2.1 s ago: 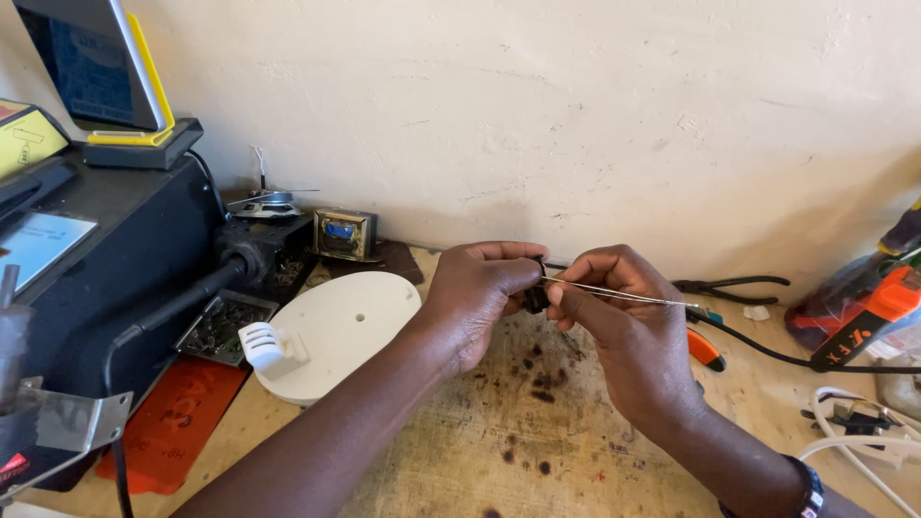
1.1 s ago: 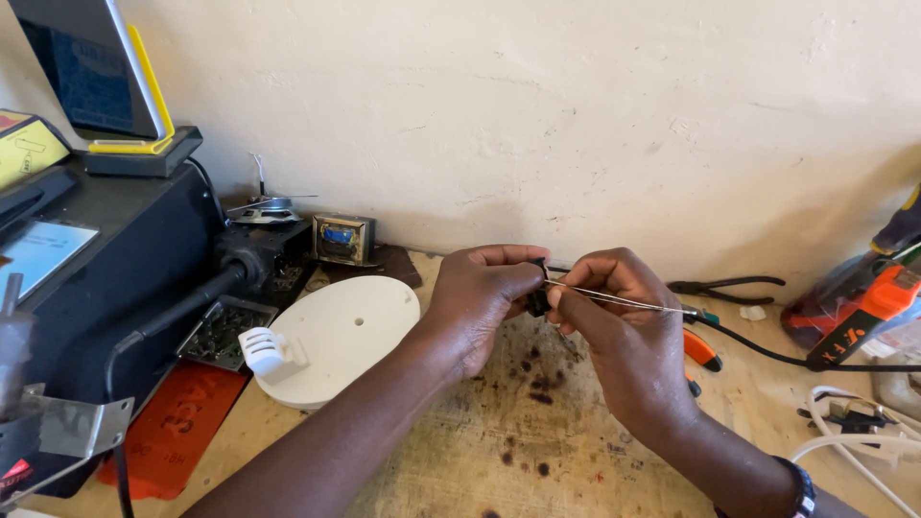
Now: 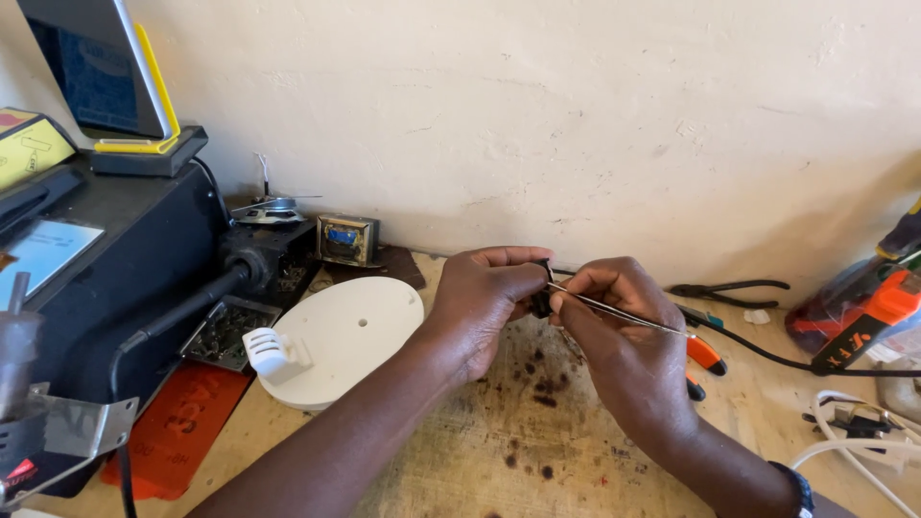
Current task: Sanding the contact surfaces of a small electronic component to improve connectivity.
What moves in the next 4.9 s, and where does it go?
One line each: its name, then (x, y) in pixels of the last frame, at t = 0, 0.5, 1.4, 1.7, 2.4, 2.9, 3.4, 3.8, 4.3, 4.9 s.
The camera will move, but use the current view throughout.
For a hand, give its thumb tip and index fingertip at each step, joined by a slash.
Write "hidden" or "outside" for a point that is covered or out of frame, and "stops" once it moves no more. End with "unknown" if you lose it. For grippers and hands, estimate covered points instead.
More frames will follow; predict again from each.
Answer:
small black switch component: (541, 296) (542, 299) (544, 304) (539, 304) (542, 284) (548, 278) (541, 279) (533, 279) (538, 278) (541, 281)
metal tweezers: (616, 309) (621, 310) (612, 318) (610, 328) (650, 273) (613, 255) (568, 296) hidden hidden hidden
left hand: (549, 276)/(554, 259) (550, 279)/(553, 260) (553, 286)/(556, 266) (550, 281)/(555, 261) (541, 263)/(547, 251) (545, 260)/(559, 235) (543, 266)/(548, 225) (534, 263)/(543, 232) (538, 268)/(545, 234) (545, 280)/(556, 243)
right hand: (556, 298)/(564, 294) (559, 299)/(566, 297) (564, 305)/(561, 307) (557, 307)/(555, 306) (596, 263)/(600, 266) (580, 286)/(592, 269) (559, 308)/(573, 300) (556, 284)/(552, 277) (559, 284)/(558, 275) (556, 296)/(556, 289)

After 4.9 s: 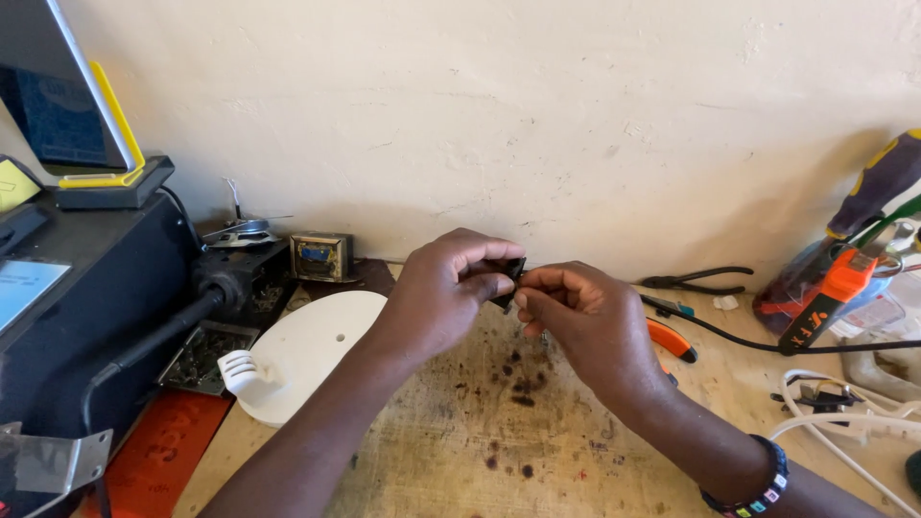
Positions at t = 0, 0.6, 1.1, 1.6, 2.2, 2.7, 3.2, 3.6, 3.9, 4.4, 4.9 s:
small black switch component: (508, 283) (518, 288) (500, 274) (524, 276) (531, 290) (528, 292) (505, 285) (513, 289) (511, 289) (525, 295) (525, 289)
left hand: (511, 283)/(520, 246) (520, 293)/(528, 263) (500, 279)/(508, 246) (505, 273)/(527, 235) (513, 282)/(537, 249) (512, 285)/(537, 253) (506, 281)/(515, 246) (512, 282)/(520, 250) (507, 272)/(521, 244) (514, 273)/(533, 254) (533, 298)/(539, 251)
right hand: (523, 297)/(524, 291) (536, 305)/(531, 305) (550, 306)/(540, 307) (519, 357)/(526, 369) (526, 354)/(524, 363) (520, 340)/(525, 347) (525, 293)/(525, 283) (525, 296)/(532, 294) (523, 296)/(526, 292) (530, 287)/(532, 277) (543, 276)/(539, 274)

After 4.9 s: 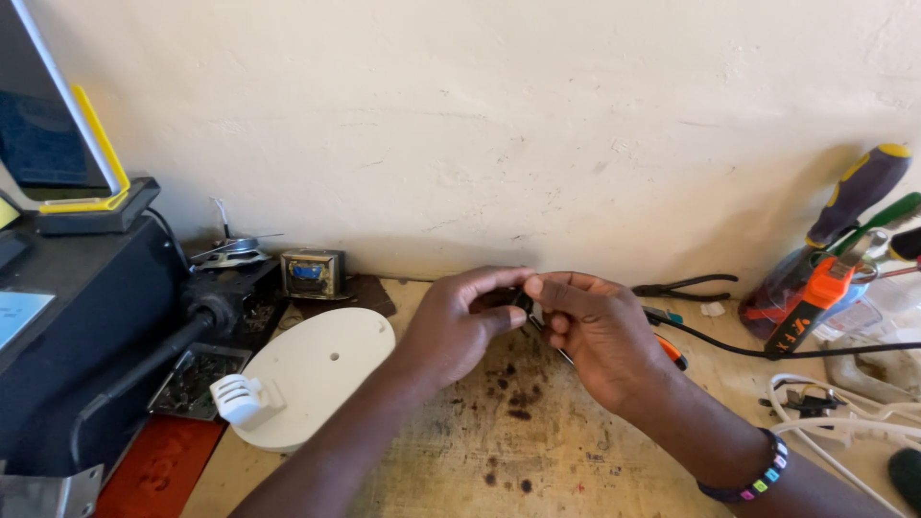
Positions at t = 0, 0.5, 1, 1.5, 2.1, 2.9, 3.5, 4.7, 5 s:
small black switch component: (515, 302) (528, 299) hidden hidden hidden (523, 286) (529, 294) (536, 330) (527, 320)
brown sandpaper piece with green backing: (360, 296) (360, 296) (360, 296) (337, 314) (359, 301) (570, 274) (585, 264) (548, 282) (539, 288)
white oval plastic base: (312, 377) (312, 377) (312, 377) (290, 420) (320, 400) stops
small transformer with blue core: (312, 273) (312, 273) (312, 273) (312, 273) (295, 271) (334, 277) stops
left hand: (523, 311)/(528, 264) (537, 313)/(531, 286) (527, 324)/(532, 315) (534, 356)/(522, 338) (529, 338)/(522, 335) (532, 303)/(525, 273) (543, 314)/(526, 277) (532, 321)/(544, 302) (522, 312)/(541, 293)
right hand: (532, 289)/(529, 286) (507, 254)/(502, 243) (331, 319)/(348, 302) (346, 316)/(394, 301) (361, 275)/(373, 277) (574, 287)/(582, 285) (556, 266)/(568, 264) (553, 269)/(555, 287) (546, 273)/(550, 288)

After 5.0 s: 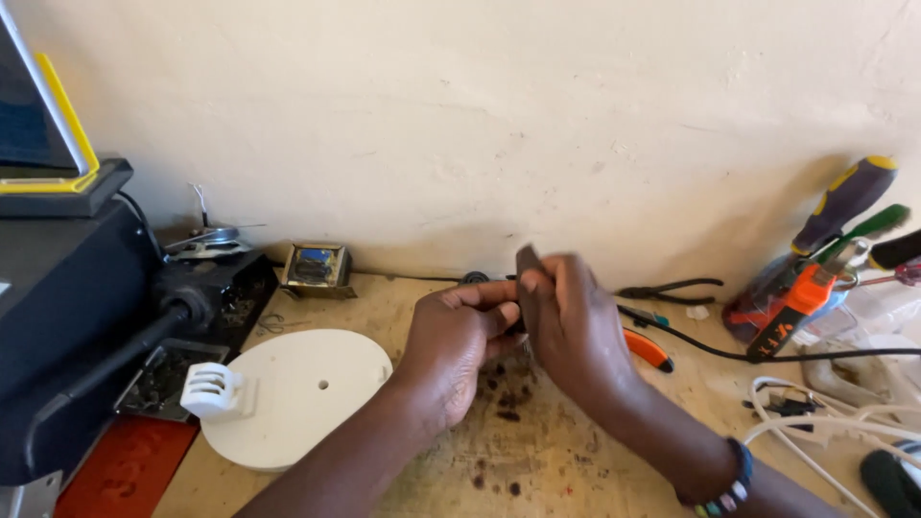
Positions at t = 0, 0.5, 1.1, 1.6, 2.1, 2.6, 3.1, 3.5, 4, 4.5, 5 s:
small black switch component: (517, 319) (518, 303) (499, 324) (493, 320) (496, 328) (495, 327) (492, 331) (495, 335) stops
brown sandpaper piece with green backing: (528, 288) (547, 268) (524, 299) (534, 297) (516, 301) (524, 296) (528, 294) (517, 297) (527, 303) stops
left hand: (512, 312)/(531, 293) (509, 305)/(520, 290) (497, 300)/(514, 294) (491, 302)/(511, 293) (495, 311)/(510, 299) (488, 313)/(505, 303) (488, 312)/(508, 302) (489, 318)/(505, 308) (493, 322)/(512, 314) stops
right hand: (537, 272)/(540, 288) (548, 278)/(536, 261) (534, 297)/(524, 298) (551, 287)/(529, 292) (528, 290)/(509, 294) (534, 289)/(519, 294) (547, 294)/(534, 296) (518, 307)/(511, 291) (530, 304)/(524, 288) (542, 301)/(536, 286) (541, 301)/(536, 285)

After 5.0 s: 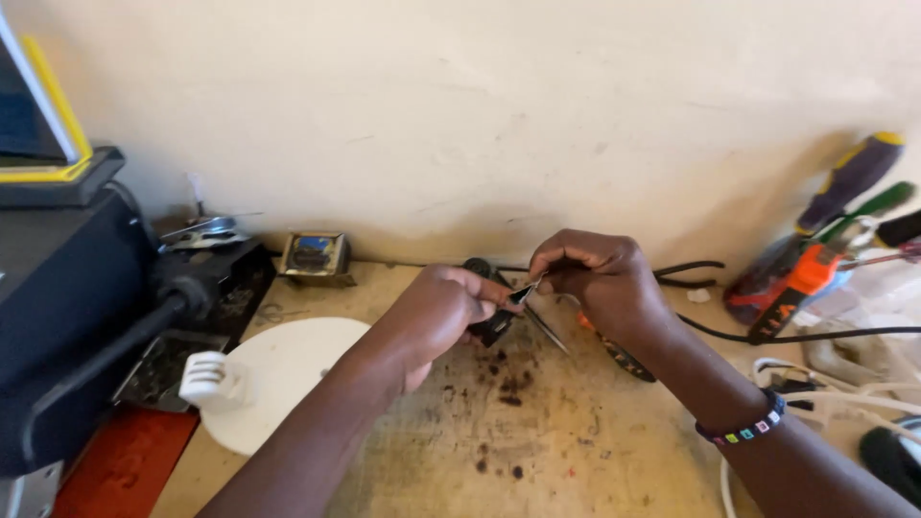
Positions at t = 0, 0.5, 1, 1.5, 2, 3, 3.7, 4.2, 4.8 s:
brown sandpaper piece with green backing: (527, 288) (523, 287) (519, 283) (520, 281) (523, 281) (550, 250) (543, 250) (537, 279) (521, 285)
right hand: (538, 283)/(533, 268) (533, 283)/(529, 270) (531, 282)/(522, 264) (523, 282)/(512, 266) (531, 281)/(525, 268) (552, 258)/(546, 241) (603, 217)/(560, 237) (544, 270)/(514, 267) (538, 268)/(501, 275)

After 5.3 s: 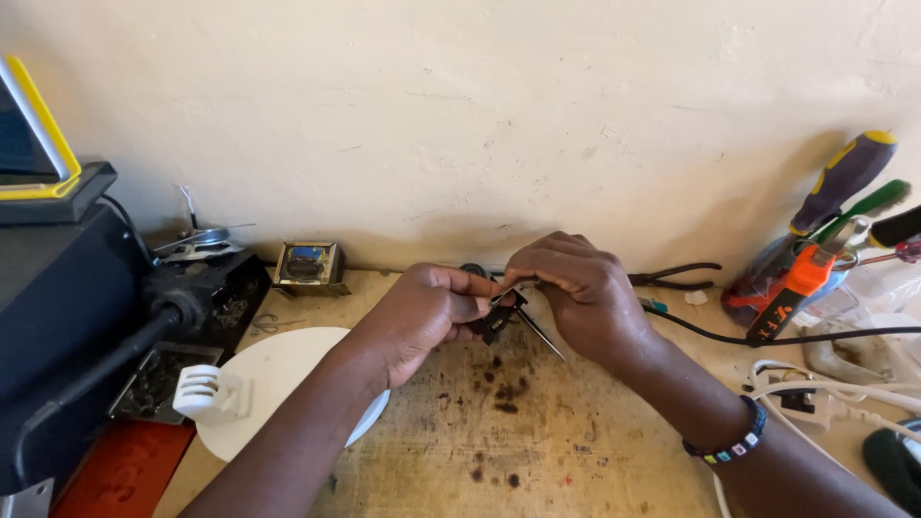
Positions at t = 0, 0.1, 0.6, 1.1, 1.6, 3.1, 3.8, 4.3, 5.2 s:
small black switch component: (495, 319) (495, 320) (495, 315) (497, 300) (493, 289) (499, 292) (503, 294) (504, 294) (507, 284)
brown sandpaper piece with green backing: (514, 286) (529, 282) (523, 280) (506, 267) (503, 259) (506, 259) (504, 261) (504, 260) (520, 261)
left hand: (489, 304)/(496, 294) (486, 302)/(498, 293) (487, 302)/(501, 292) (485, 289)/(497, 273) (483, 284)/(494, 265) (490, 291)/(503, 272) stops
right hand: (528, 271)/(502, 278) (540, 267)/(515, 276) (534, 268)/(514, 275) (525, 267)/(502, 249) (523, 258)/(502, 240) (529, 252)/(508, 235) (525, 257)/(507, 239) (525, 254)/(507, 236) (533, 254)/(515, 252)

